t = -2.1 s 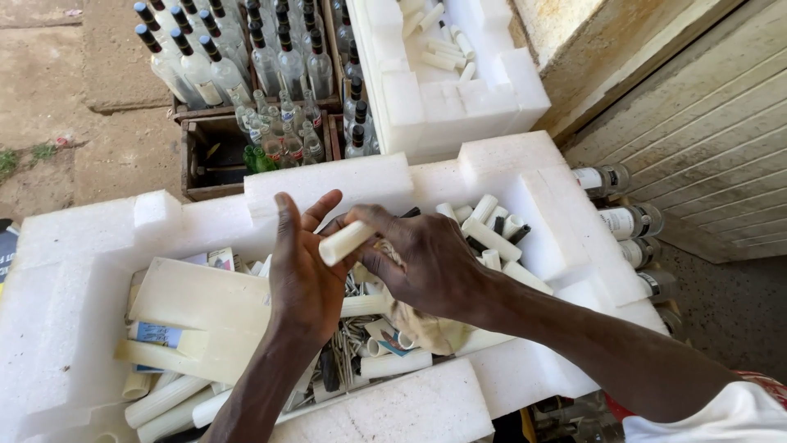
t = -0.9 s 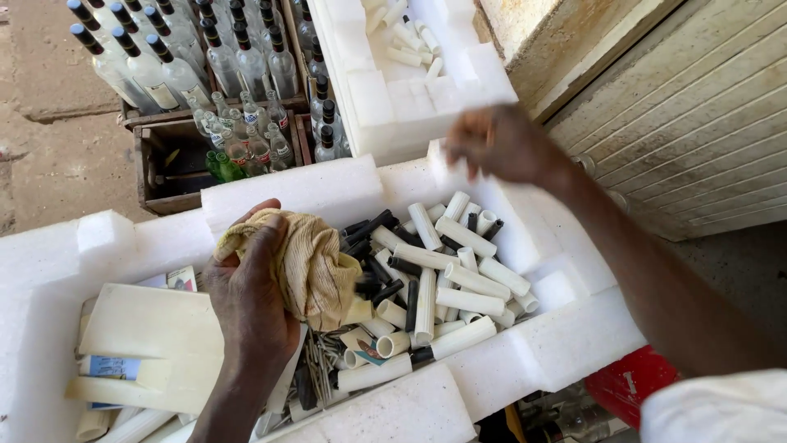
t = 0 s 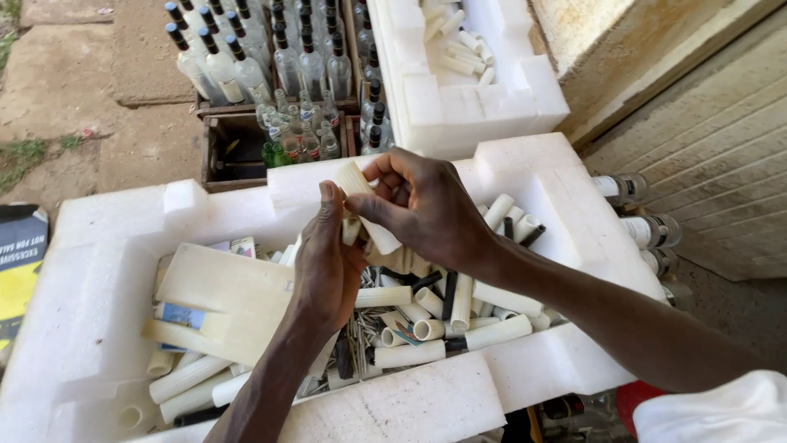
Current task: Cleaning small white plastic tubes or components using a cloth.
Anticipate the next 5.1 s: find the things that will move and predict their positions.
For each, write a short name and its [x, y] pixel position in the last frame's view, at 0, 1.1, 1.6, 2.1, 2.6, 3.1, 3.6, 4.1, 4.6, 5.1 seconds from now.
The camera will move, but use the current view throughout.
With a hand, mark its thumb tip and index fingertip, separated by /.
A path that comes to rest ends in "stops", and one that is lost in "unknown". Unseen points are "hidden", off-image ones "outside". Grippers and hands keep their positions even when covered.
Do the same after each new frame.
beige cloth: [391, 252] [338, 236] [343, 267] [345, 247] [348, 279] [377, 212] [352, 225] [333, 260] [342, 233] [368, 201]
white ribbed plastic tube: [366, 208] hidden [336, 216] [346, 211] [343, 219] [344, 219] [345, 233] [342, 219] [342, 223] [342, 228]
left hand: [334, 177]/[375, 173] [327, 192]/[346, 165] [304, 191]/[334, 162] [294, 183]/[352, 170] [281, 182]/[347, 178] [337, 196]/[346, 169] [319, 195]/[352, 182] [305, 188]/[353, 185] [298, 179]/[343, 173] [279, 179]/[363, 168]
right hand: [350, 200]/[363, 179] [343, 286]/[325, 237] [333, 275]/[319, 242] [331, 251]/[320, 228] [337, 279]/[317, 248] [363, 209]/[367, 173] [338, 237]/[330, 212] [329, 293]/[315, 250] [334, 255]/[332, 214] [356, 205]/[359, 176]

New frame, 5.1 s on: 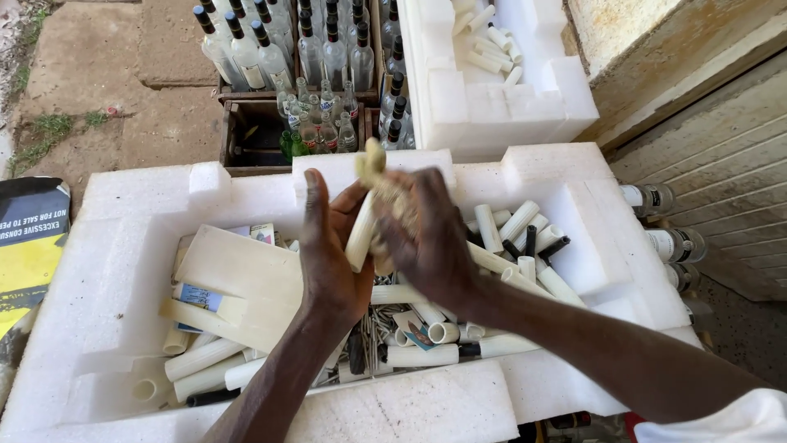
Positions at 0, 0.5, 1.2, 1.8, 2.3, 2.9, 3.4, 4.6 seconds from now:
beige cloth: [391, 203] [346, 255] [399, 203] [389, 219] [350, 262] [380, 225] [406, 200] [428, 177]
left hand: [304, 176]/[387, 168] [294, 179]/[379, 188] [357, 194]/[367, 178] [354, 205]/[371, 186] [328, 194]/[364, 181] [320, 195]/[368, 181] [373, 200]/[378, 176] [352, 202]/[377, 175]
right hand: [379, 207]/[384, 176] [342, 289]/[331, 247] [386, 197]/[388, 168] [376, 228]/[363, 195] [344, 289]/[326, 257] [373, 226]/[360, 201] [393, 186]/[402, 167] [433, 146]/[429, 140]

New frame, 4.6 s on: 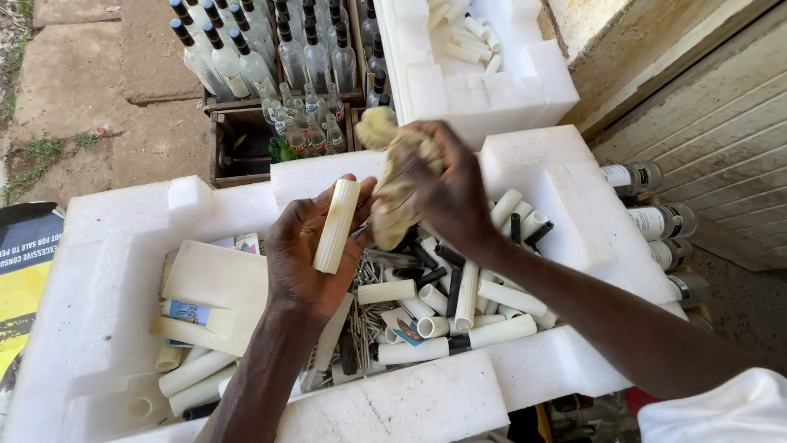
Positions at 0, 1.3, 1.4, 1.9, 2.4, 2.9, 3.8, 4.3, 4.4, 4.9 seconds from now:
beige cloth: [400, 172] [505, 58] [505, 41] [519, 271] [510, 256] [433, 210] [335, 255] [365, 210] [348, 242] [387, 176]
white ribbed plastic tube: [336, 225] [477, 28] [482, 35] [479, 41] stops
white ribbed plastic tube: [474, 250] [474, 250] [474, 250] [467, 247] [461, 244] [360, 220] [338, 220] [351, 247] [348, 238] [362, 238]
left hand: [327, 203]/[354, 175] [368, 206]/[372, 198] [375, 209]/[379, 201] [374, 209]/[380, 200] [419, 233]/[420, 209] [352, 199]/[375, 192] [300, 196]/[346, 180] [307, 193]/[358, 189] [304, 193]/[360, 186] [360, 203]/[376, 173]
right hand: [400, 142]/[399, 136] [519, 26]/[529, 25] [526, 9]/[538, 13] [472, 257]/[482, 240] [480, 251]/[470, 243] [404, 185]/[391, 184] [339, 282]/[325, 251] [358, 210]/[348, 188] [339, 259]/[329, 235] [374, 183]/[388, 140]

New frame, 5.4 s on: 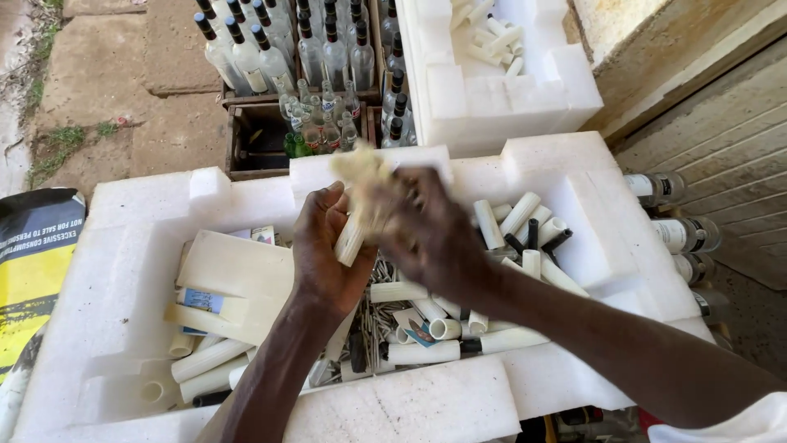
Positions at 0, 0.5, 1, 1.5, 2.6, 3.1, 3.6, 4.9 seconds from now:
beige cloth: [369, 191] [350, 212] [380, 202] [374, 183] [396, 190] [361, 203] [413, 176] [444, 157]
left hand: [339, 189]/[375, 181] [335, 194]/[362, 189] [343, 190]/[361, 180] [348, 182]/[366, 189] [359, 190]/[370, 171] [341, 179]/[366, 170] [363, 188]/[375, 173] [332, 191]/[368, 174]
right hand: [372, 231]/[367, 204] [361, 252]/[350, 211] [371, 236]/[374, 184] [378, 216]/[362, 175] [385, 209]/[398, 150] [364, 255]/[358, 183] [406, 165]/[420, 120] [435, 132]/[440, 120]

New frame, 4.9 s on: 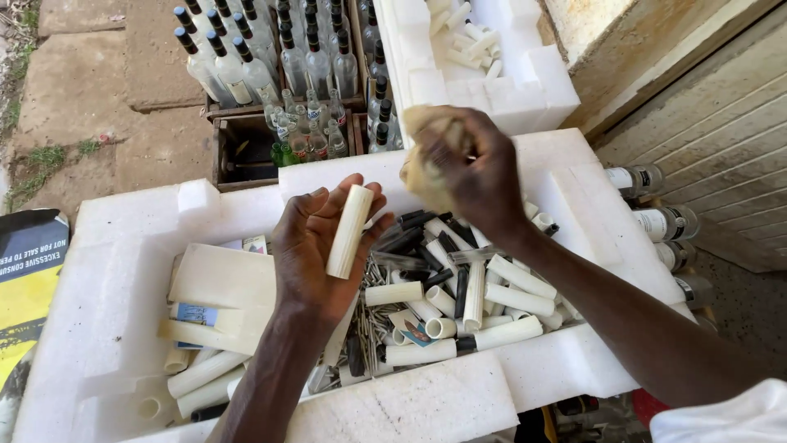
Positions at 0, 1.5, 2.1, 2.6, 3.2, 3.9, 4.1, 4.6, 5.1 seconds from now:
beige cloth: [433, 158] [397, 177] [372, 215] [357, 234] [355, 228] [431, 207] [458, 159] [372, 197] [388, 222]
white ribbed plastic tube: [349, 231] [355, 231] [350, 245] [346, 249] [346, 232] [361, 201] [376, 195] [365, 195] [354, 196]
left hand: [324, 194]/[359, 177] [347, 204]/[363, 184] [349, 204]/[370, 187] [349, 217]/[365, 185] [335, 204]/[359, 181] [332, 189]/[339, 162] [341, 187]/[345, 171] [385, 199]/[376, 180] [355, 201]/[343, 169]
right hand: [422, 133]/[427, 122] [380, 176]/[384, 153] [364, 256]/[351, 234] [359, 274]/[339, 256] [346, 273]/[335, 254] [448, 165]/[425, 161] [497, 97]/[443, 111] [384, 202]/[377, 197] [406, 232]/[375, 176]

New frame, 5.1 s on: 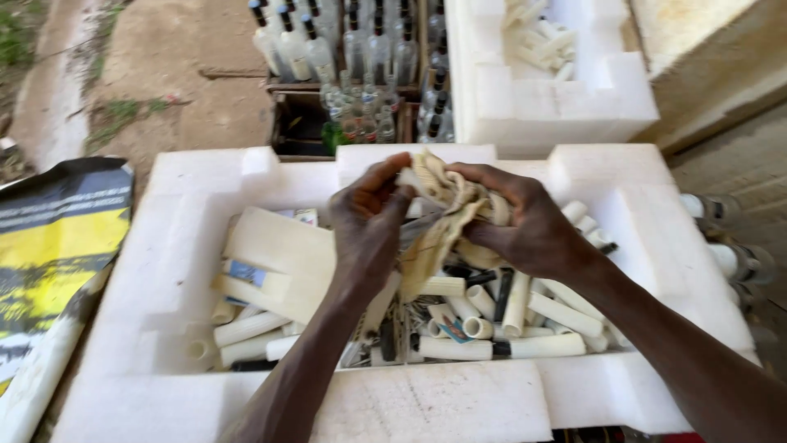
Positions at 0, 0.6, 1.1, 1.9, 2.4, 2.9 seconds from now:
beige cloth: [445, 215] [479, 199] [469, 187] [454, 202] [524, 149] [453, 202]
white ribbed plastic tube: [414, 185] [443, 193] [426, 188] [415, 189] [444, 196] [423, 191]
left hand: [414, 189]/[407, 156] [438, 191]/[446, 177] [432, 189]/[430, 173] [432, 187]/[430, 163] [422, 189]/[412, 151] [436, 199]/[422, 162]
right hand: [462, 227]/[439, 167] [479, 169]/[467, 171] [467, 207]/[461, 162] [458, 225]/[452, 171] [532, 145]/[533, 119] [451, 207]/[436, 200]

